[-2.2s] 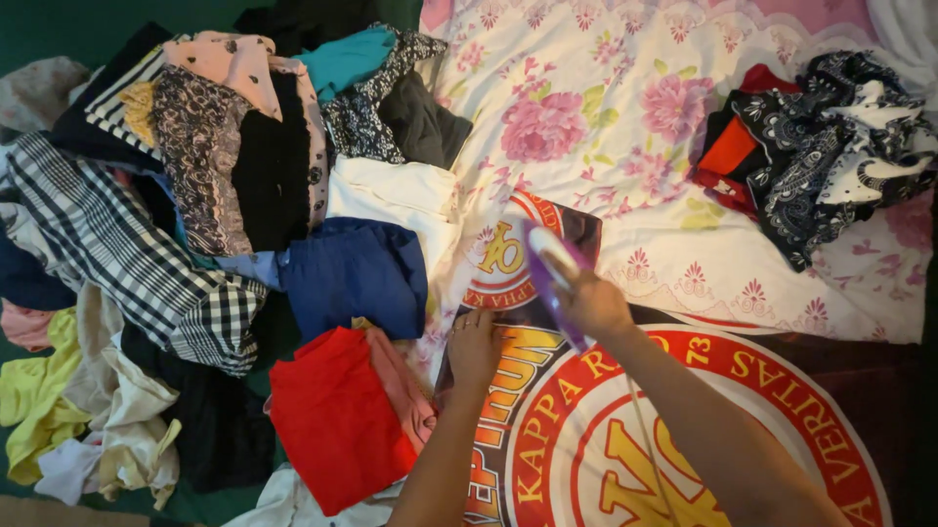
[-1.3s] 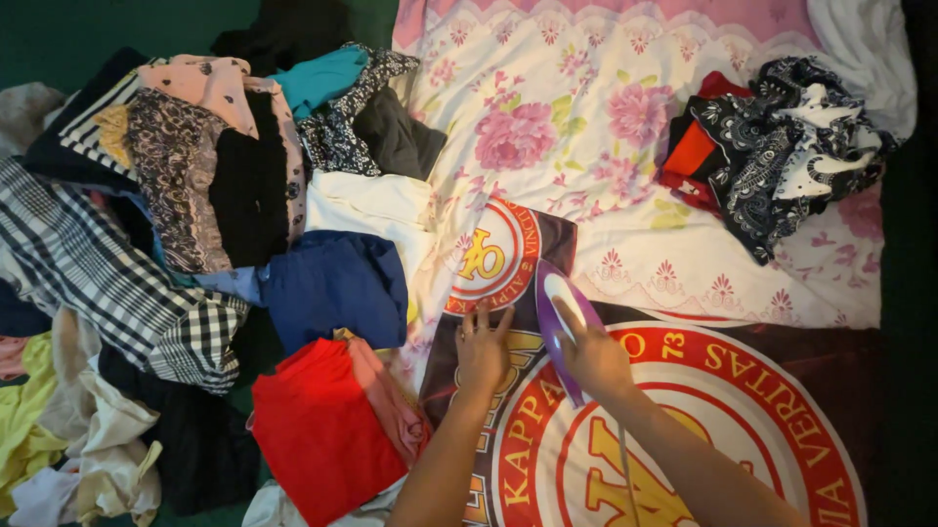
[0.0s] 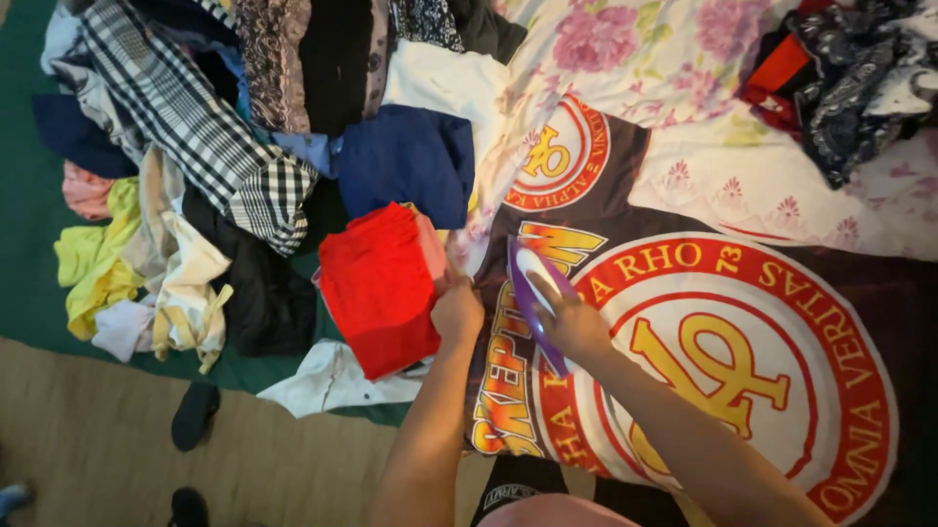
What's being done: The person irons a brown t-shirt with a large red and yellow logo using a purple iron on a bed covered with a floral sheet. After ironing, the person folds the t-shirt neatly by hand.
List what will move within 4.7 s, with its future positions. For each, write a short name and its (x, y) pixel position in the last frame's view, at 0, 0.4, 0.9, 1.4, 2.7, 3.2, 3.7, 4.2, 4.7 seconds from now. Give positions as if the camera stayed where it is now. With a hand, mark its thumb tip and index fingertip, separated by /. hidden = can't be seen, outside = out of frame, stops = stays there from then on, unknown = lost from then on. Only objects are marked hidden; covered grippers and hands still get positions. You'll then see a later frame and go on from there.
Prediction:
purple and white iron: (541, 300) (537, 287) (561, 292) (543, 291) (540, 362) (513, 343) (512, 310) (554, 332) (559, 312)
left hand: (477, 293)/(470, 291) (479, 289)/(473, 290) (500, 214)/(499, 216) (505, 215)/(496, 213) (463, 347)/(456, 345) (461, 363)/(452, 364) (458, 367)/(454, 361) (485, 371)/(483, 350) (510, 356)/(507, 310)
right hand: (540, 310)/(531, 275) (532, 296)/(526, 260) (558, 313)/(559, 278) (542, 309)/(543, 272) (539, 370)/(538, 332) (511, 352)/(515, 315) (507, 313)/(514, 279) (551, 338)/(558, 301) (552, 314)/(547, 280)

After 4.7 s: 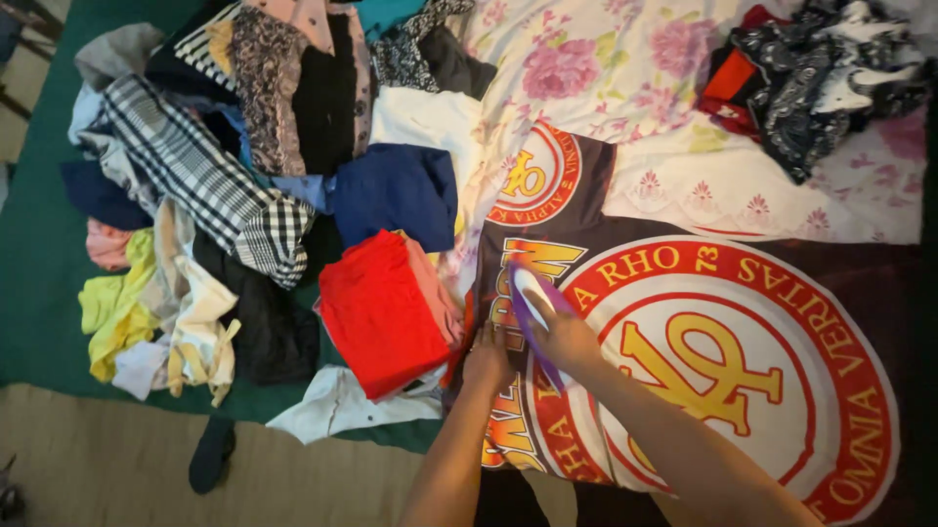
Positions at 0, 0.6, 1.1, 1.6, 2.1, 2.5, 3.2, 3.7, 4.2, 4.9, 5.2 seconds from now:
purple and white iron: (539, 319) (583, 305) (601, 312) (632, 334) (631, 351) (607, 369) (580, 358) (613, 355) (605, 354) (674, 328) (730, 324)
left hand: (504, 371)/(499, 326) (510, 368)/(498, 329) (513, 369)/(506, 322) (517, 370)/(508, 321) (512, 365)/(503, 321) (468, 367)/(448, 341) (455, 349)/(449, 345) (449, 353)/(445, 348) (514, 366)/(513, 325) stops
right hand: (532, 322)/(526, 290) (576, 305)/(580, 270) (594, 327)/(610, 332) (627, 340)/(629, 302) (632, 362)/(632, 325) (601, 373)/(601, 335) (568, 365)/(574, 322) (611, 359)/(623, 322) (597, 361)/(622, 327) (659, 338)/(668, 301) (728, 324)/(746, 293)

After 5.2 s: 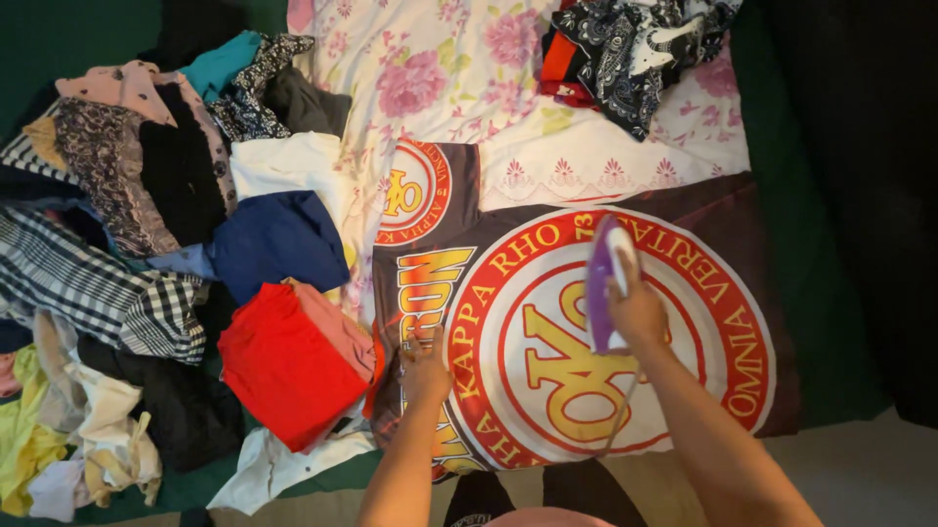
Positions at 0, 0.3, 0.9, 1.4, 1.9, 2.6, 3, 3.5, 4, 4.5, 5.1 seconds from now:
purple and white iron: (613, 283) (571, 290) (598, 291) (600, 281) (668, 268) (712, 295) (725, 278) (727, 326) (801, 338) (855, 288) (840, 286)
left hand: (451, 371)/(438, 328) (452, 371)/(438, 327) (496, 345)/(493, 299) (540, 348)/(519, 297) (531, 343)/(521, 304) (576, 352)/(597, 294) (571, 352)/(592, 293) (564, 345)/(590, 288) (607, 320)/(602, 287) (904, 380)/(881, 321) outside/(879, 320)
right hand: (609, 283)/(619, 251) (565, 294)/(567, 260) (594, 295)/(600, 263) (596, 293)/(596, 259) (669, 269)/(676, 236) (709, 301)/(720, 266) (723, 278)/(740, 245) (727, 333)/(744, 299) (792, 386)/(825, 371) (821, 334)/(854, 328) (818, 325)/(838, 311)

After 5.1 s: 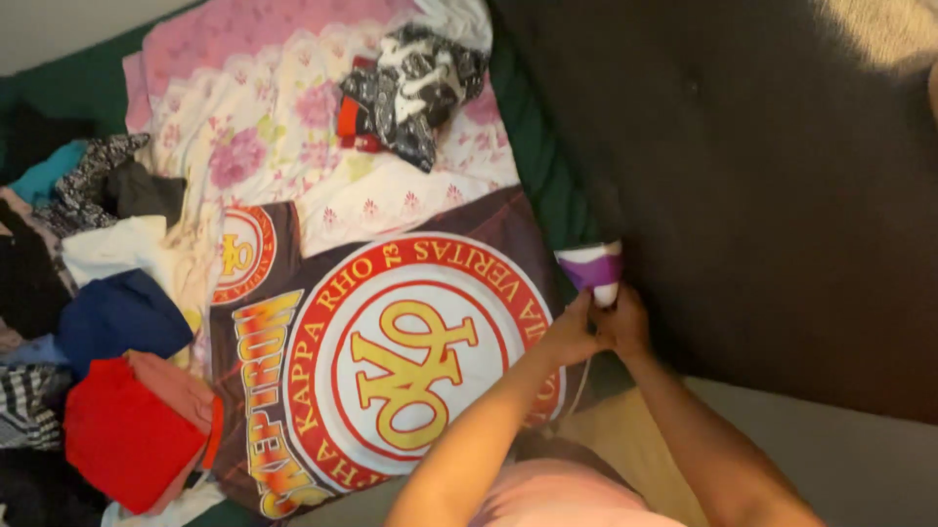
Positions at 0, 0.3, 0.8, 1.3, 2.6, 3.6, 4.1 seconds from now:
brown t-shirt with red and yellow logo: (393, 351) (393, 351) (393, 351) (393, 351) (375, 340) (377, 324) (356, 323)
left hand: (624, 344)/(597, 294) (615, 347)/(591, 294) (466, 397)/(460, 378) (320, 424)/(317, 405) (256, 461)/(227, 466) (301, 448)/(303, 443) (258, 394)/(269, 386)
right hand: (589, 307)/(607, 293) (603, 321)/(627, 290) (538, 380)/(538, 369) (410, 410)/(408, 400) (382, 442)/(393, 448) (367, 430)/(381, 417) (422, 405)/(422, 410)

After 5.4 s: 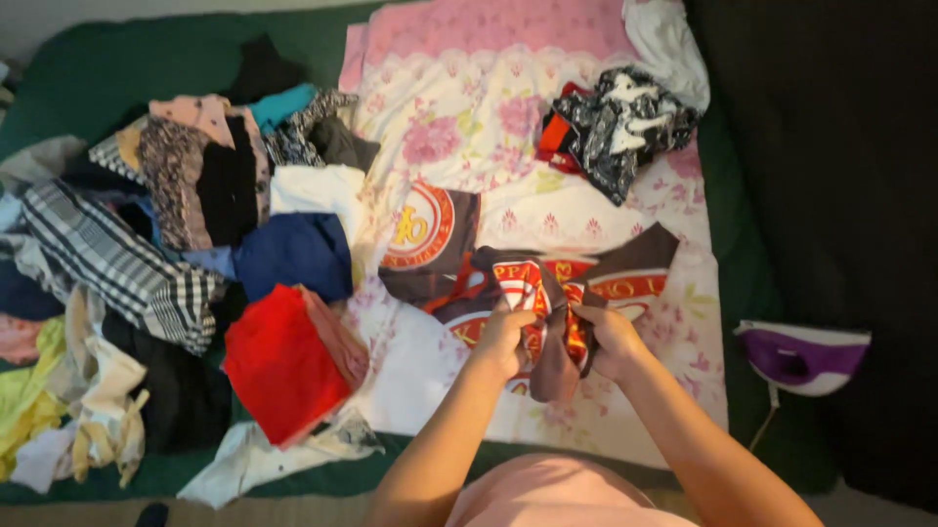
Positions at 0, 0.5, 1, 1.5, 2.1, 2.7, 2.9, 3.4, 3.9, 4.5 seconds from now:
brown t-shirt with red and yellow logo: (535, 293) (515, 106) (517, 226) (519, 264) (512, 269) (513, 271) (512, 271) (498, 282) (529, 265) (550, 258)
left hand: (538, 323)/(527, 292) (533, 96)/(512, 38) (454, 290)/(442, 265) (426, 358)/(417, 342) (463, 377)/(464, 360) (452, 376)/(446, 363) (473, 325)/(467, 310) (494, 270)/(497, 253) (585, 250)/(593, 220) (529, 284)/(530, 245)
right hand: (579, 308)/(575, 307) (552, 79)/(564, 40) (637, 277)/(628, 268) (641, 356)/(647, 334) (631, 345)/(655, 336) (618, 362)/(624, 362) (595, 294)/(595, 295) (544, 239)/(539, 230) (671, 199)/(682, 173) (550, 292)/(548, 266)

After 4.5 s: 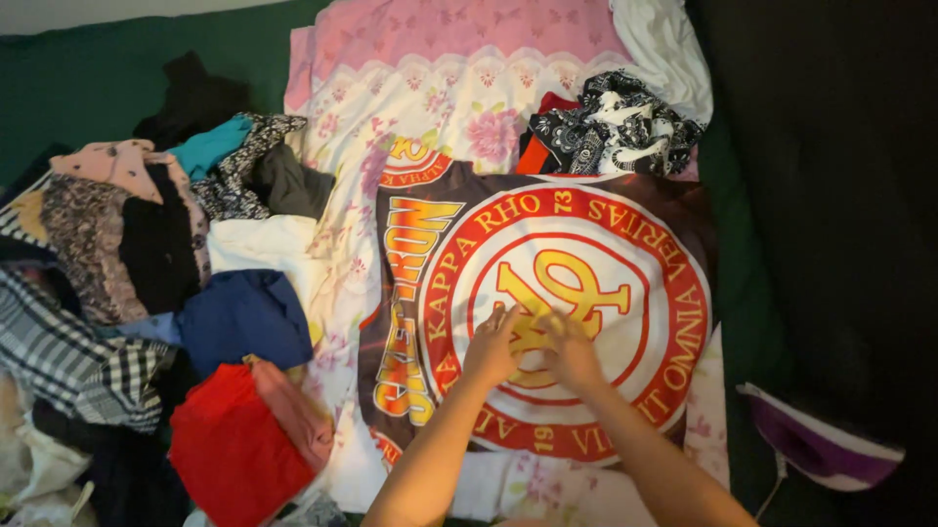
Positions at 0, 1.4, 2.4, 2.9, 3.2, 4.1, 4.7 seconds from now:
brown t-shirt with red and yellow logo: (542, 315) (536, 312) (521, 324) (530, 313) (524, 313) (523, 321) (516, 309)
left hand: (520, 356)/(517, 307) (580, 484)/(598, 456) (519, 476)/(524, 430) (456, 456)/(457, 418) (536, 467)/(555, 430) (439, 444)/(437, 408) (367, 393)/(356, 381)
right hand: (546, 354)/(541, 325) (690, 459)/(699, 451) (577, 444)/(576, 424) (609, 423)/(619, 414) (633, 466)/(655, 443) (494, 432)/(492, 415) (379, 449)/(380, 420)

